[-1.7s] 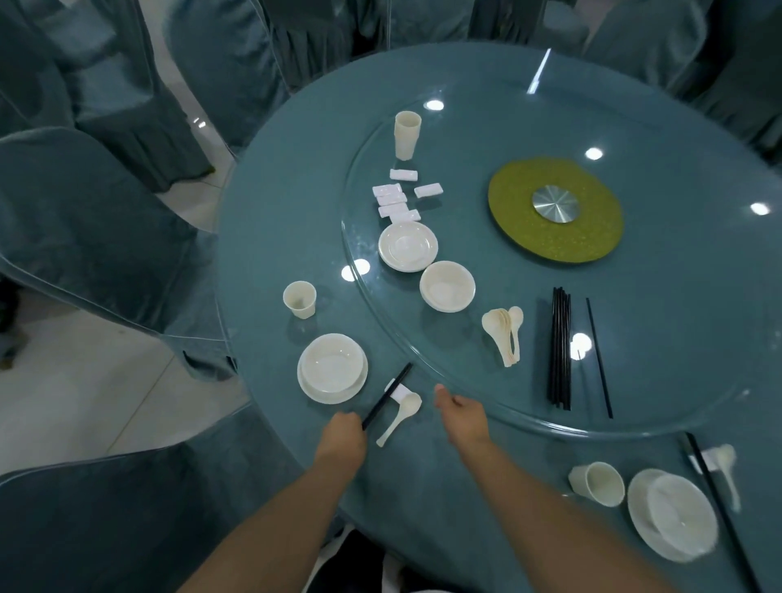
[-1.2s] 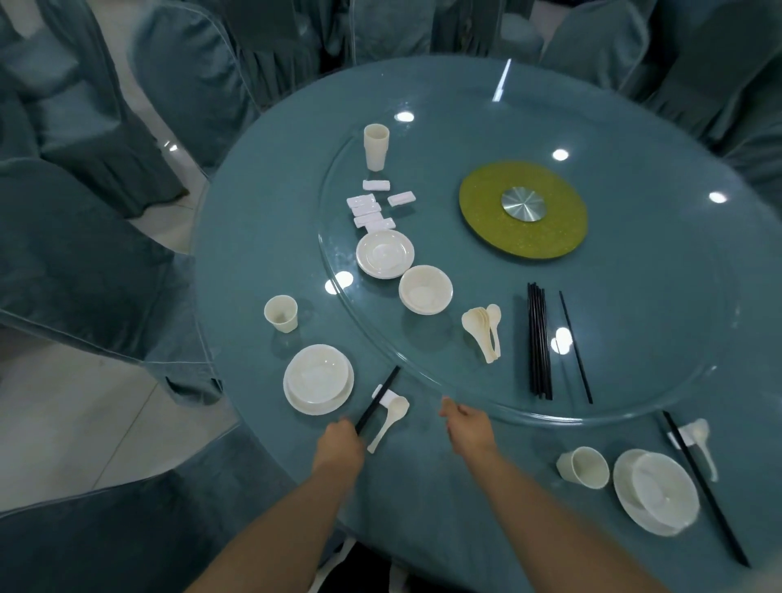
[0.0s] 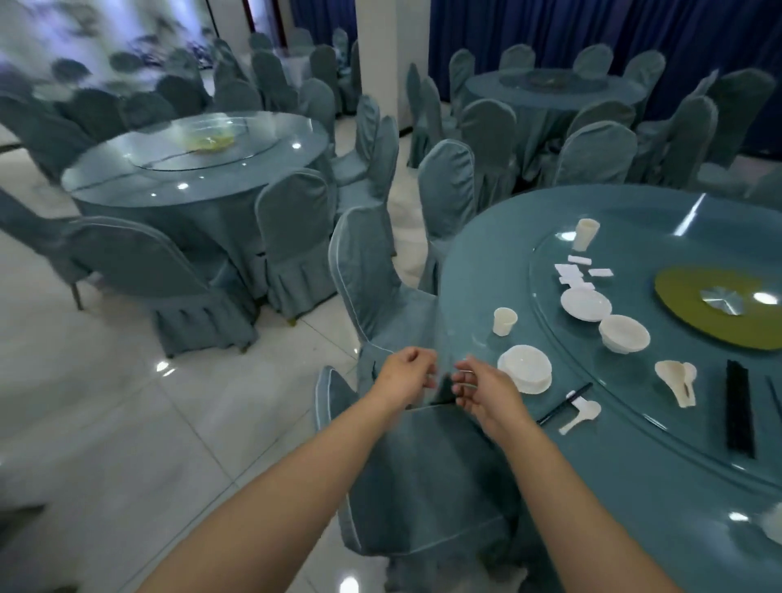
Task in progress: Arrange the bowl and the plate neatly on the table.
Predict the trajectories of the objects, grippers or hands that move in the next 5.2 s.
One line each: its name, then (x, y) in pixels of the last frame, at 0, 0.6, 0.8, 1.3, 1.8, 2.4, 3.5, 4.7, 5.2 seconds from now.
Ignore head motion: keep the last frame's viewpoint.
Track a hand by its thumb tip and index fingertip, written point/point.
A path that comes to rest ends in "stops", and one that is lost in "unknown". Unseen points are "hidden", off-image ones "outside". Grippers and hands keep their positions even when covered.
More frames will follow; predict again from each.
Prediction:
left hand: (432, 354)/(437, 362) (263, 282)/(269, 289) (277, 254)/(283, 262) (329, 211)/(332, 217) (374, 195)/(372, 200) (398, 179)/(398, 183) (461, 168)/(458, 171) (541, 196)/(536, 198) (545, 230)/(549, 240)
right hand: (465, 360)/(453, 368) (306, 282)/(301, 288) (322, 252)/(316, 257) (361, 215)/(355, 220) (385, 204)/(380, 205) (403, 189)/(399, 190) (456, 172)/(454, 172) (534, 210)/(530, 208) (543, 240)/(540, 245)

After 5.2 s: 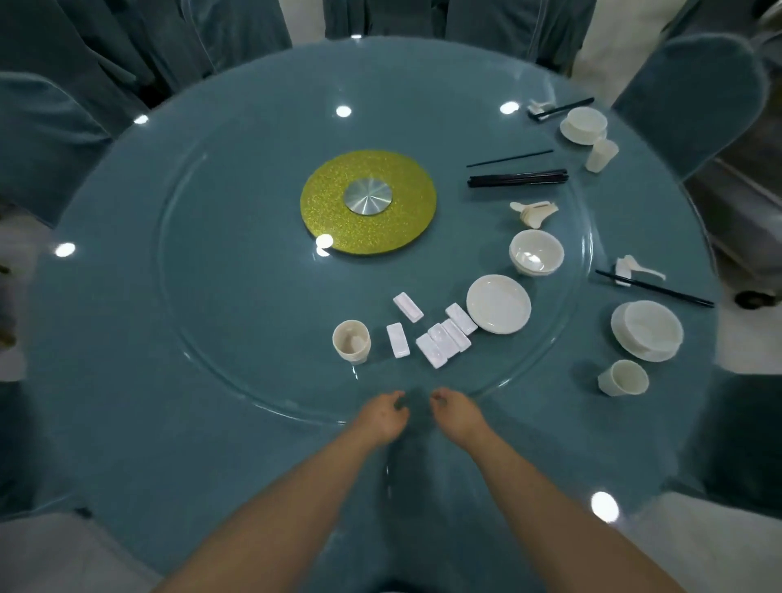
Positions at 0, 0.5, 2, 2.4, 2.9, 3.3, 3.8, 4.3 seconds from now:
small white plate: (499, 303) (499, 303) (499, 303) (499, 303) (426, 349) (420, 350) (408, 352) (462, 433)
left hand: (405, 410)/(407, 398) (380, 426)/(381, 402) (404, 371)/(409, 381) (402, 372)/(410, 378) (387, 336)/(388, 343) (381, 334)/(384, 333) (365, 340)/(368, 340) (423, 415)/(426, 419)
right hand: (435, 401)/(430, 407) (408, 426)/(406, 415) (455, 370)/(447, 365) (447, 371)/(439, 370) (452, 362)/(453, 371) (444, 364)/(443, 361) (432, 360)/(437, 363) (498, 453)/(493, 452)

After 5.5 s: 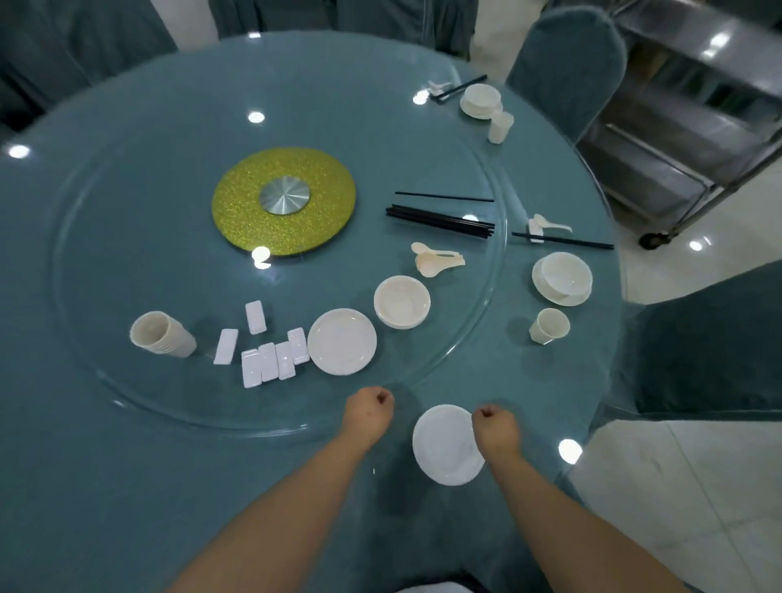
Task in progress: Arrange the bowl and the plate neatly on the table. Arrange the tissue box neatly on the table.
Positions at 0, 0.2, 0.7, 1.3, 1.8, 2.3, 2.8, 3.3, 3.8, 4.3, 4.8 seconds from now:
small white bowl: (402, 302) (402, 302) (401, 293) (400, 296) (400, 295) (402, 299) (404, 302) (418, 310) (451, 424) (451, 439) (452, 442)
left hand: (385, 400)/(393, 412) (365, 356)/(372, 366) (370, 298)/(367, 301) (371, 296)/(375, 297) (370, 292)/(378, 293) (377, 295)/(378, 292) (377, 296)/(377, 293) (391, 301)/(388, 300) (419, 415)/(426, 411) (414, 419)/(419, 420) (405, 343)/(410, 345)
right hand: (481, 421)/(474, 427) (450, 371)/(444, 375) (432, 305)/(430, 305) (429, 306)/(428, 306) (430, 299)/(433, 303) (430, 301)/(433, 308) (432, 306)/(434, 309) (443, 302)/(442, 305) (484, 425)/(476, 423) (494, 431)/(495, 439) (469, 350)/(471, 356)

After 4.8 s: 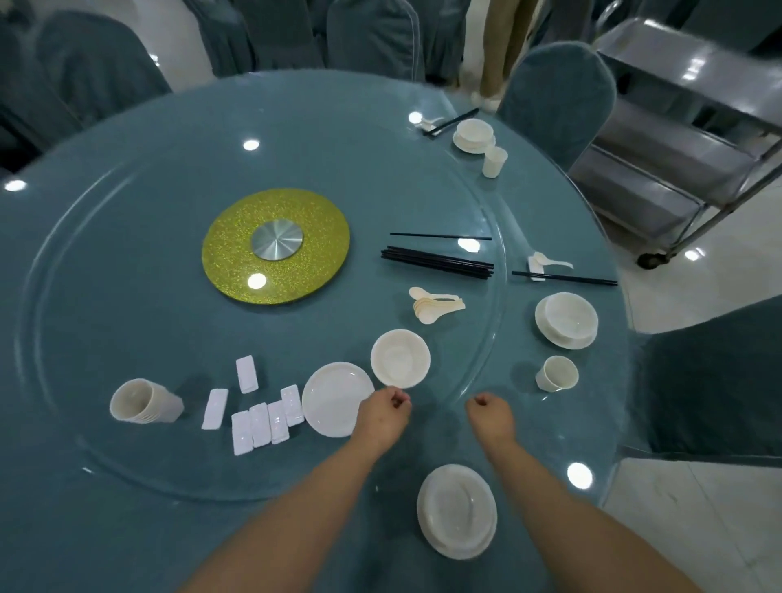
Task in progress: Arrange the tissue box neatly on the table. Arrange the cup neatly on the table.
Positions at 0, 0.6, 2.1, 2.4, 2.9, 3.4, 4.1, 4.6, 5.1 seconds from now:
small white rectangular rest: (242, 433) (242, 433) (302, 455) (380, 461) (482, 440) (495, 431) stops
left hand: (404, 403)/(410, 406) (254, 426)/(260, 425) (310, 490)/(299, 490) (361, 483)/(366, 436) (472, 458)/(466, 447) (476, 438)/(489, 441) (473, 441)/(473, 449) (467, 440)/(467, 447) (314, 443)/(319, 440)
right hand: (474, 407)/(476, 415) (355, 386)/(353, 398) (310, 467)/(307, 482) (390, 455)/(387, 477) (496, 441)/(488, 450) (505, 423)/(504, 426) (495, 456)/(494, 461) (494, 450)/(487, 460) (393, 422)/(387, 444)

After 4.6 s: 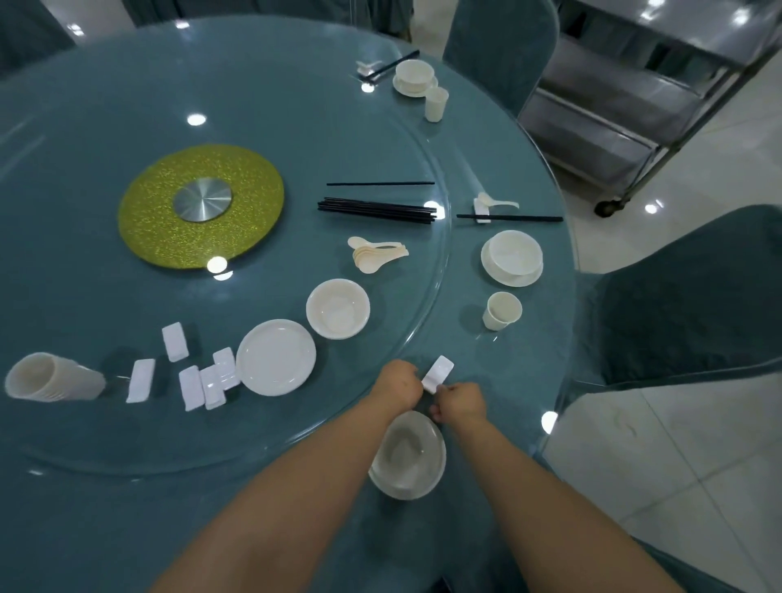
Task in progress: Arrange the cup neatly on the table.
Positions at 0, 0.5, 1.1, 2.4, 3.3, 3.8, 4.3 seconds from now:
white cup: (38, 377) (38, 377) (38, 377) (19, 365) (276, 483) (300, 495) (304, 492)
left hand: (409, 382)/(411, 390) (237, 397)/(246, 396) outside outside (246, 494)/(249, 494) (266, 526)/(287, 514) (252, 498)/(268, 501)
right hand: (439, 391)/(433, 401) (323, 368)/(317, 391) (102, 384)/(97, 406) (153, 365)/(149, 383) (291, 476)/(287, 484) (318, 494)/(307, 500) (328, 467)/(320, 481)

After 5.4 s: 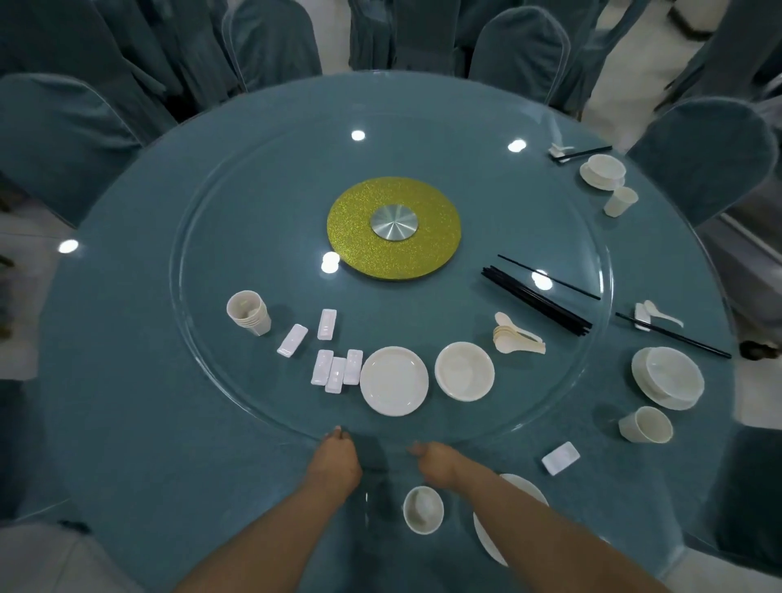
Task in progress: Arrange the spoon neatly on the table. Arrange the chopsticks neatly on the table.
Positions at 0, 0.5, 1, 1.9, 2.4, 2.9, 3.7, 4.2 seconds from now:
white soup spoon: (513, 325) (513, 325) (513, 325) (423, 357) (468, 374) (586, 443) (574, 444) (579, 454)
single black chopstick: (549, 276) (549, 276) (549, 276) (549, 276) (549, 276) (549, 276) (549, 276) (494, 342)
left hand: (344, 455)/(342, 430) (348, 442)/(356, 418) (395, 435)/(398, 439) (369, 421)/(373, 424) (411, 414)/(418, 418) (482, 427)/(480, 439) (454, 405)/(452, 416) (439, 406)/(435, 416)
right hand: (426, 458)/(416, 453) (488, 440)/(475, 438) (479, 403)/(475, 413) (446, 385)/(444, 395) (483, 401)/(484, 413) (593, 476)/(592, 487) (571, 448)/(569, 449) (508, 405)/(505, 407)

